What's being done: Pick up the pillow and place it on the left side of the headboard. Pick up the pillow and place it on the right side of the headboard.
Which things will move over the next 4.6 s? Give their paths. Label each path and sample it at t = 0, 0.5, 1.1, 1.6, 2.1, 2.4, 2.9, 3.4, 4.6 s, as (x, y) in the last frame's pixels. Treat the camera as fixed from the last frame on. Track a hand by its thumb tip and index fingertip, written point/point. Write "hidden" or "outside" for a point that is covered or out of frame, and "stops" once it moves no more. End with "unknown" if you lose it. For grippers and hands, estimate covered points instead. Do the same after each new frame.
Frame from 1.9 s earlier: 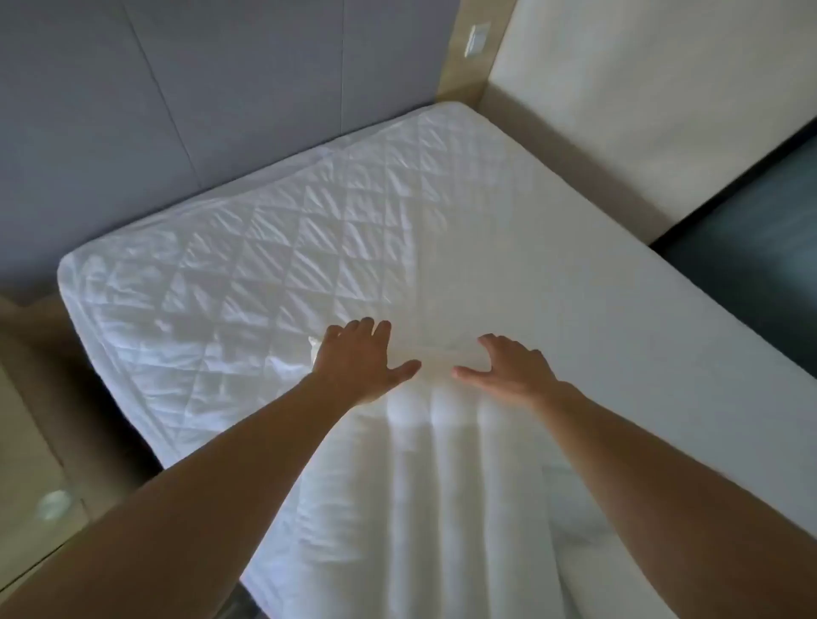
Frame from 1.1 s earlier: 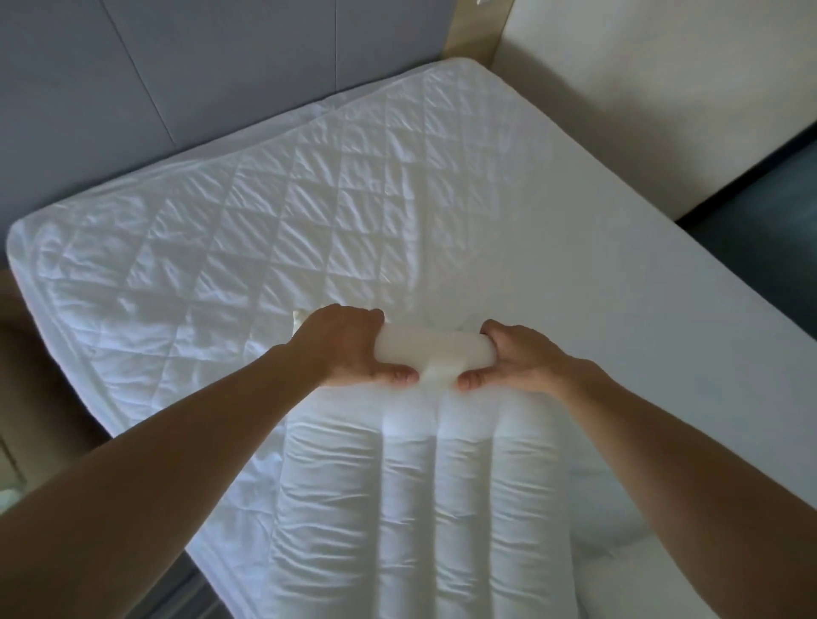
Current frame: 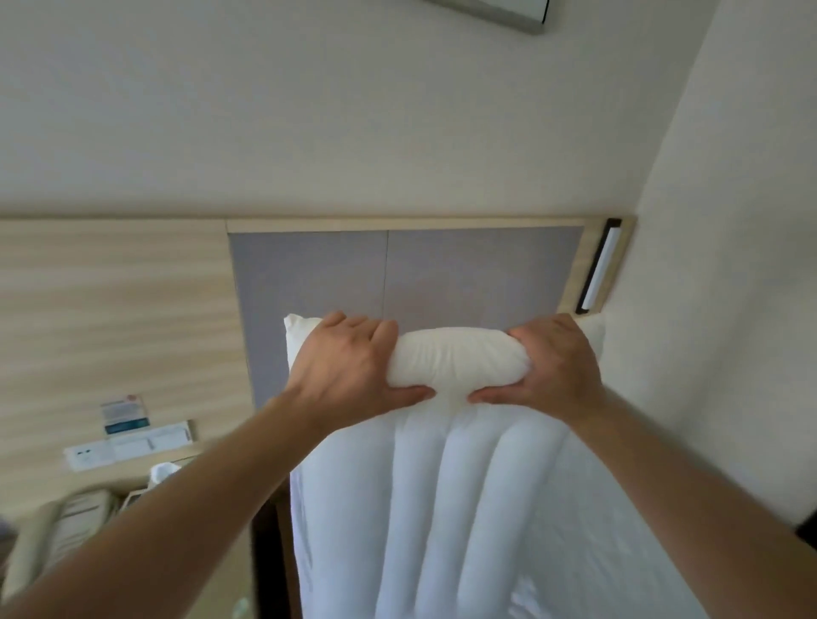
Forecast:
white ribbed pillow: (421, 498) (384, 344) (366, 327) (363, 329) (362, 349) stops
left hand: (426, 390)/(378, 353) (381, 280)/(347, 261) (367, 272)/(344, 260) (361, 270)/(337, 249) (403, 288)/(382, 249) (463, 349)/(443, 291) (591, 512)/(550, 401) outside outside
right hand: (472, 384)/(516, 336) (413, 274)/(439, 245) (388, 273)/(400, 250) (384, 275)/(399, 238) (422, 300)/(444, 255) (490, 367)/(518, 304) (632, 519)/(671, 414) outside outside

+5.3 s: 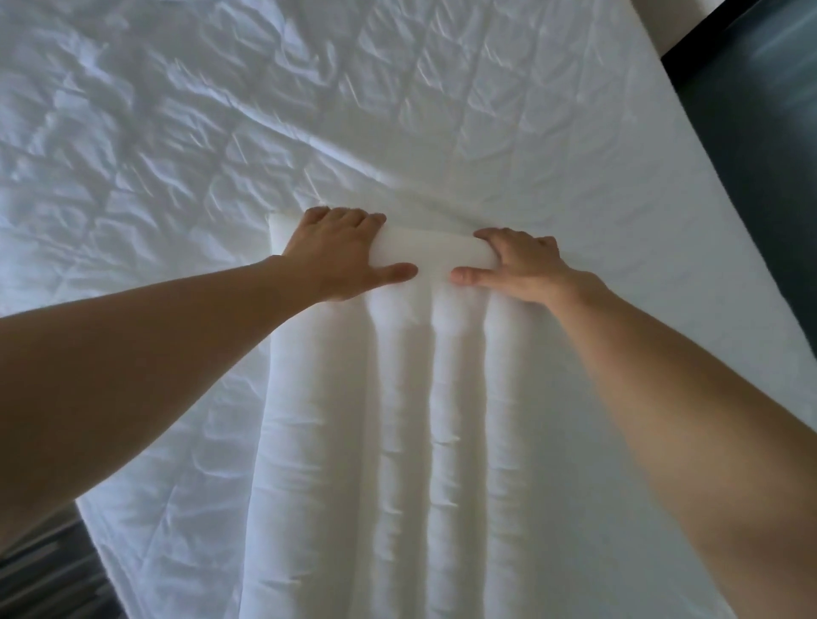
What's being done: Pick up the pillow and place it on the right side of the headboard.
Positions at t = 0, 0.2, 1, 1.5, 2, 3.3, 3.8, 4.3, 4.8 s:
white ribbed pillow: (402, 440) (401, 437) (396, 533) hidden hidden hidden hidden hidden hidden
left hand: (412, 267)/(376, 216) (413, 271)/(370, 231) (394, 386)/(310, 263) unknown
right hand: (448, 273)/(471, 243) (449, 273)/(479, 258) (477, 382)/(555, 300) unknown

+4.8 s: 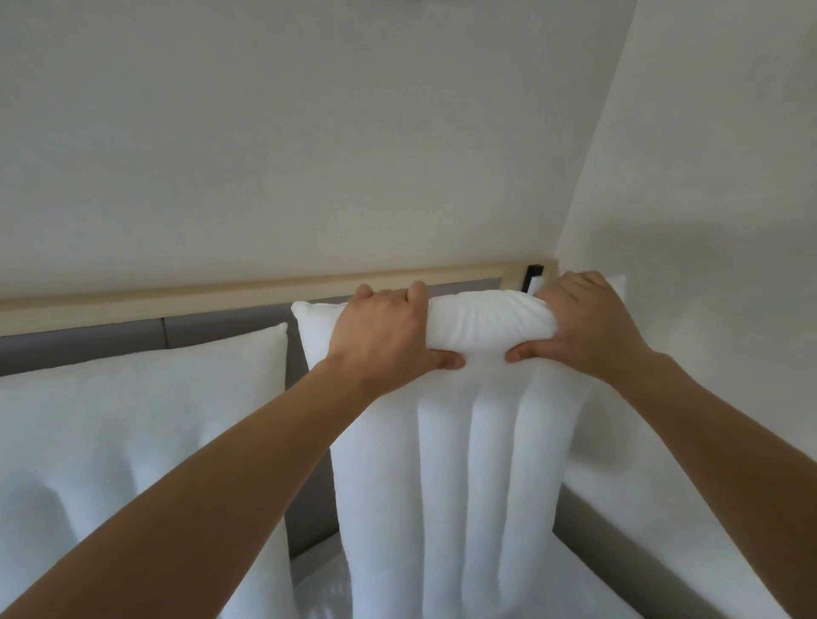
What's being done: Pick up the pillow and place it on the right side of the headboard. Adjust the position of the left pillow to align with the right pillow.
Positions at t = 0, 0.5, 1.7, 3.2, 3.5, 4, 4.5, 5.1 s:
white ribbed pillow: (121, 504) (121, 504) (121, 504) (170, 532) (192, 498) (218, 493) (229, 485) (229, 485)
white ribbed pillow: (453, 472) (465, 394) (425, 399) (418, 400) (418, 400) (418, 400) (418, 400) (431, 399)
left hand: (461, 356)/(408, 314) (469, 318)/(435, 289) (424, 339)/(394, 295) (181, 413)/(124, 384) (208, 388)/(149, 355) (238, 397)/(186, 358) (385, 349)/(356, 301) (400, 345)/(379, 321)
right hand: (511, 350)/(548, 306) (491, 314)/(503, 285) (441, 336)/(444, 287) (212, 401)/(241, 360) (239, 373)/(268, 334) (264, 385)/(273, 336) (396, 326)/(396, 285) (436, 349)/(441, 317)

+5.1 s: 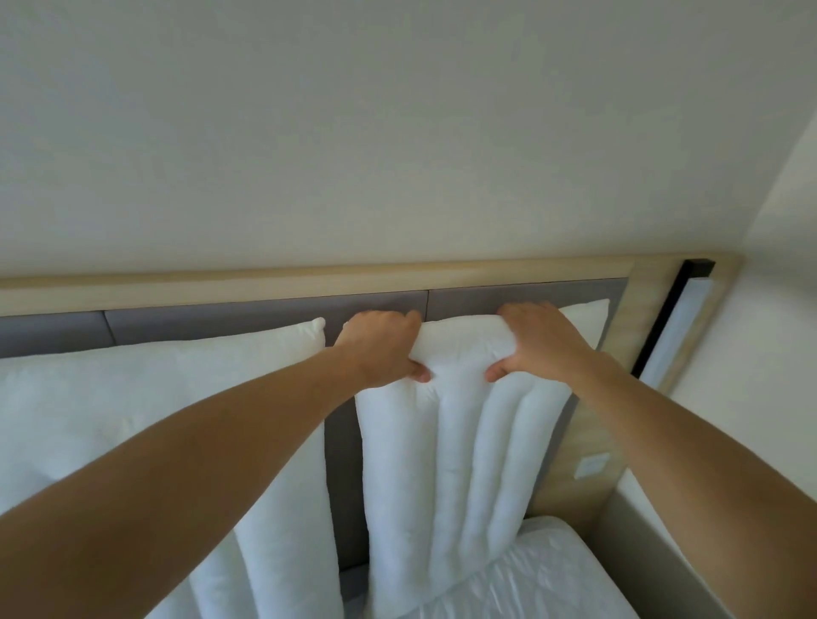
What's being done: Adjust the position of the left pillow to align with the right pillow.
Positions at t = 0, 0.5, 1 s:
white ribbed pillow: (460, 466) (436, 468) (429, 470)
left hand: (428, 373)/(403, 334) (403, 373)/(377, 328) (394, 373)/(385, 296)
right hand: (484, 386)/(506, 336) (462, 384)/(487, 332) (455, 383)/(474, 299)

